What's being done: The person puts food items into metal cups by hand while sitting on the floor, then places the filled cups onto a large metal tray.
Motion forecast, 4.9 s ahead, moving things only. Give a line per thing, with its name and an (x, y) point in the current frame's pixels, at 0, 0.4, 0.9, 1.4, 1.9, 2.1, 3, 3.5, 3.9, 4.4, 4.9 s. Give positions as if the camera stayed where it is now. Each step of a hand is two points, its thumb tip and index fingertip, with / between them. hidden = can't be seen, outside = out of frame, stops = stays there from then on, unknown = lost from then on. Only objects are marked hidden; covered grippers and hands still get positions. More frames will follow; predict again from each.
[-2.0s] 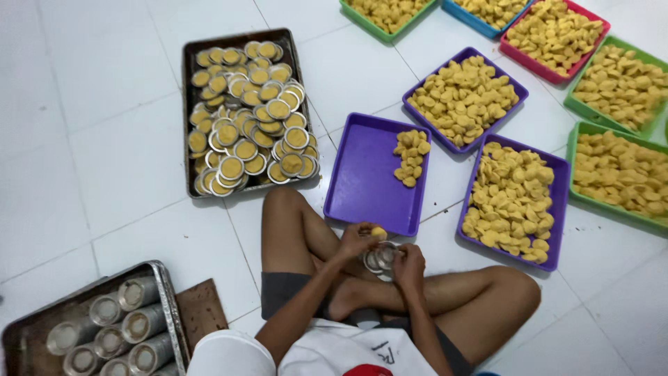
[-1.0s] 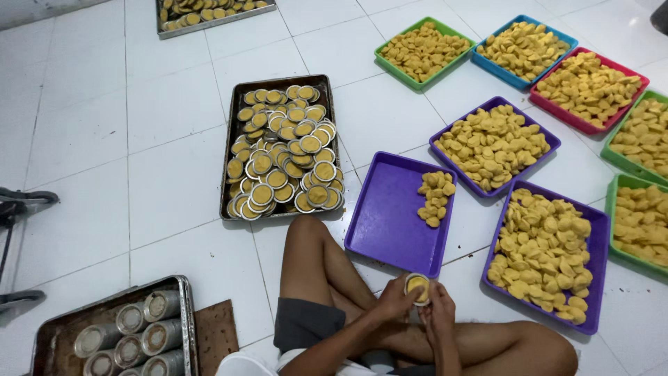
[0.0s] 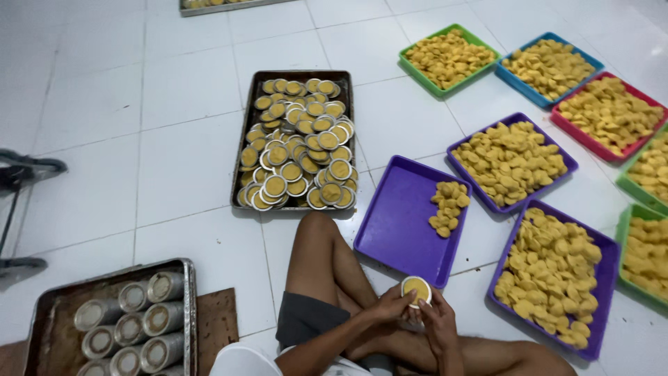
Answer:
small metal cup: (415, 291) (331, 185) (331, 185) (331, 185) (331, 185) (331, 185) (331, 185) (331, 185) (331, 185) hidden hidden
yellow dough piece: (415, 290) (331, 185) (331, 185) (331, 185) (331, 185) (331, 185) (331, 185) (331, 185) (331, 185) hidden hidden
small metal cup: hidden (397, 309) (393, 310) (400, 311) (396, 306) (407, 300) (431, 295) (424, 290) (405, 253) (374, 196) (345, 143)
yellow dough piece: hidden hidden hidden hidden (426, 223) (417, 242) (430, 296) (424, 290) (405, 253) (374, 196) (345, 143)
small metal cup: hidden hidden hidden hidden hidden hidden hidden hidden (398, 302) (398, 299) (413, 302)
left hand: (424, 295)/(427, 300) (417, 259)/(417, 249) (446, 249)/(454, 229) (452, 234)/(454, 235) (425, 216)/(430, 223) (427, 238)/(426, 241) (439, 291)/(433, 300) (429, 279)/(427, 295) (407, 243)/(410, 251) (318, 176)/(308, 168) (414, 244)/(417, 227)
right hand: (419, 304)/(421, 286) (405, 314)/(412, 296) (399, 304)/(405, 296) (404, 315)/(406, 305) (403, 300)/(406, 298) (420, 296)/(421, 295) (440, 288)/(437, 289) (430, 290)/(426, 282) (425, 291)/(427, 286) (406, 304)/(411, 297) (412, 308)/(419, 303)

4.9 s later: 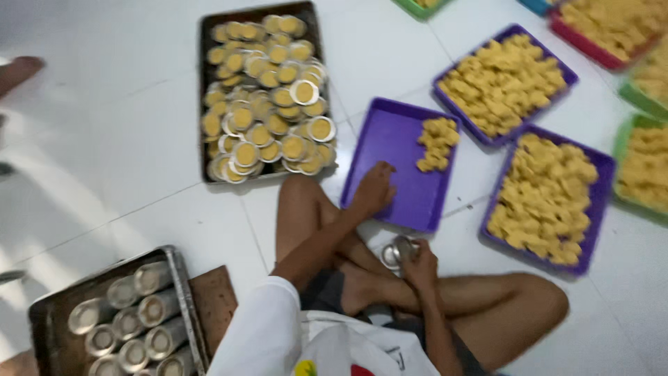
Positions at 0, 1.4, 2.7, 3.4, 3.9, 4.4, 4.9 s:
small metal cup: (404, 249) (395, 239) (407, 239) (427, 241) (421, 241) (424, 238) (418, 238)
yellow dough piece: hidden (404, 166) (400, 200) (424, 240) (419, 238) (423, 232) (416, 234)
left hand: (397, 190)/(398, 171) (409, 160)/(413, 176) (411, 201)/(412, 202) (430, 230)/(428, 242) (426, 231)/(429, 247) (430, 236)/(431, 240) (418, 228)/(424, 242)
right hand: (404, 254)/(411, 246) (401, 237)/(403, 232) (419, 233)/(420, 228) (432, 233)/(429, 232) (420, 239)/(417, 230) (425, 234)/(425, 224) (415, 244)/(419, 223)

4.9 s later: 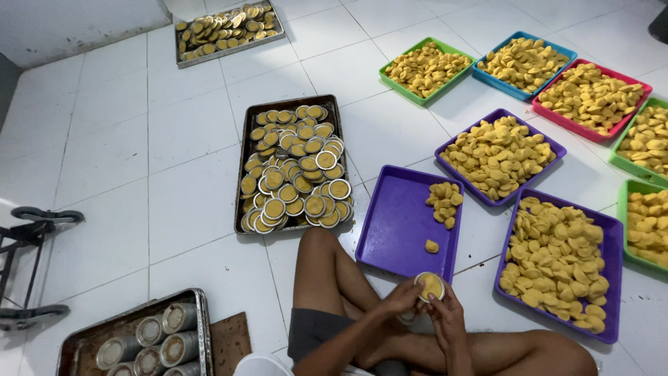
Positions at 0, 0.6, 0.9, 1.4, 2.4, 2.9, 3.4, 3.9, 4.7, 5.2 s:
small metal cup: (429, 287) (272, 204) hidden hidden hidden hidden hidden hidden hidden hidden
yellow dough piece: (429, 286) (272, 204) hidden hidden hidden hidden hidden hidden hidden hidden
small metal cup: hidden (404, 307) (406, 312) (415, 300) (413, 299) (413, 302) (420, 311) (420, 313) (403, 297) (406, 298)
dough-filled metal cup: hidden hidden hidden hidden (293, 269) (293, 269) (293, 269) (293, 269) (293, 269) (294, 255)
left hand: (430, 279)/(437, 295) (302, 197)/(283, 200) (304, 181)/(297, 175) (337, 208)/(340, 189) (299, 249)/(278, 228) (361, 213)/(372, 193) (342, 169)/(343, 153) unknown
right hand: (428, 296)/(432, 277) (416, 309)/(413, 297) (413, 305)/(419, 301) (417, 303)/(423, 295) (419, 302)/(422, 291) (420, 306)/(426, 298) (429, 312)/(431, 310) (429, 312)/(431, 308) (411, 296)/(415, 289) (412, 296)/(416, 290)

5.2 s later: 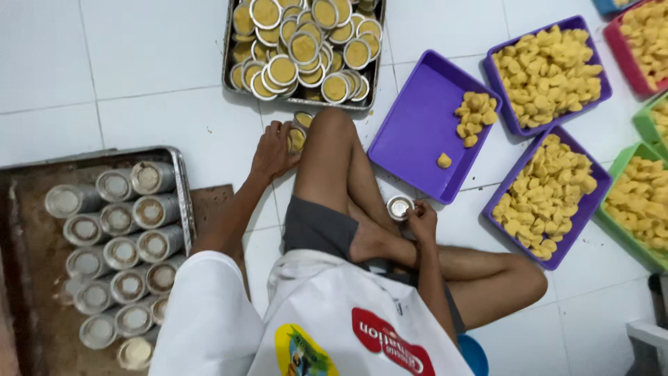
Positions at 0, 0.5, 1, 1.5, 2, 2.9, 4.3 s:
dough-filled metal cup: (304, 120) (308, 126) (261, 141) outside outside hidden hidden
left hand: (303, 164)/(292, 127) (312, 146)/(304, 115) (276, 148)/(251, 144) (322, 25)/outside outside (489, 148)/(504, 124) (462, 142)/(443, 137)

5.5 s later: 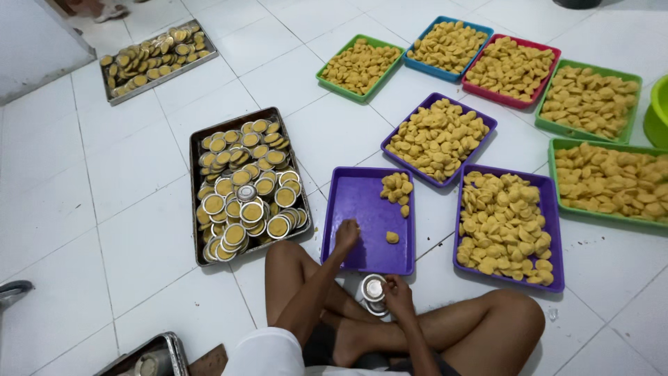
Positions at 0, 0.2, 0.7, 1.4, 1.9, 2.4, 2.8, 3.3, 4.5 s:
small metal cup: (375, 287) (390, 279) (399, 280) (404, 275) (406, 273) (402, 282) (402, 272) (411, 272) hidden
yellow dough piece: (371, 239) (370, 241) (390, 266) (405, 277) (406, 273) (402, 285) (402, 271) (410, 270) hidden
left hand: (358, 219)/(362, 229) (380, 245)/(383, 239) (398, 269)/(399, 261) (415, 279)/(404, 272) (415, 280)/(417, 289) (407, 270)/(413, 289) (412, 282)/(412, 269) (412, 273)/(417, 293) (364, 238)/(361, 232)
right hand: (384, 283)/(381, 278) (401, 276)/(399, 272) (412, 271)/(410, 275) (423, 272)/(416, 276) (413, 273)/(409, 270) (406, 272)/(402, 274) (410, 273)/(408, 277) (419, 272)/(407, 280) (385, 301)/(381, 294)

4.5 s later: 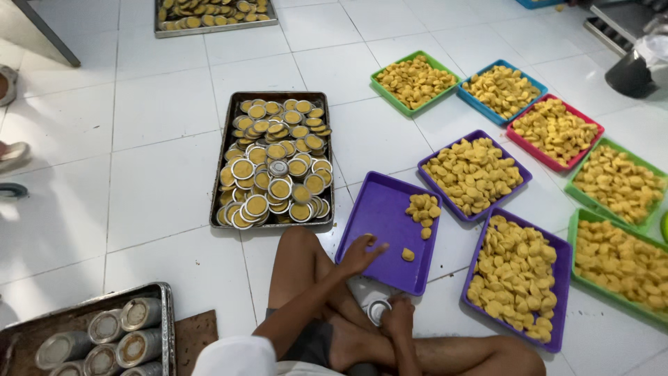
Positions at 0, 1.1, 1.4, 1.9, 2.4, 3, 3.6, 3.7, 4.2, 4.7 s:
small metal cup: (380, 311) (380, 311) (381, 312) (382, 314) (395, 299) (401, 300) (397, 303) (397, 301) (396, 295) (390, 294)
yellow dough piece: hidden (360, 245) (362, 252) (365, 266) (384, 293) (396, 295) (396, 303) (395, 302) (395, 295) (389, 294)
left hand: (389, 247)/(383, 240) (368, 242)/(367, 241) (364, 246)/(364, 256) (364, 258)/(372, 269) (387, 285)/(387, 291) (404, 296)/(400, 306) (402, 287)/(401, 318) (402, 290)/(401, 313) (399, 290)/(401, 310) (391, 288)/(393, 306)
right hand: (388, 313)/(385, 305) (389, 312)/(386, 300) (394, 310)/(389, 298) (392, 316)/(390, 303) (407, 293)/(400, 293) (403, 294)/(399, 290) (400, 296)/(396, 293) (401, 294)/(396, 292) (395, 295)/(397, 285) (385, 303)/(390, 288)

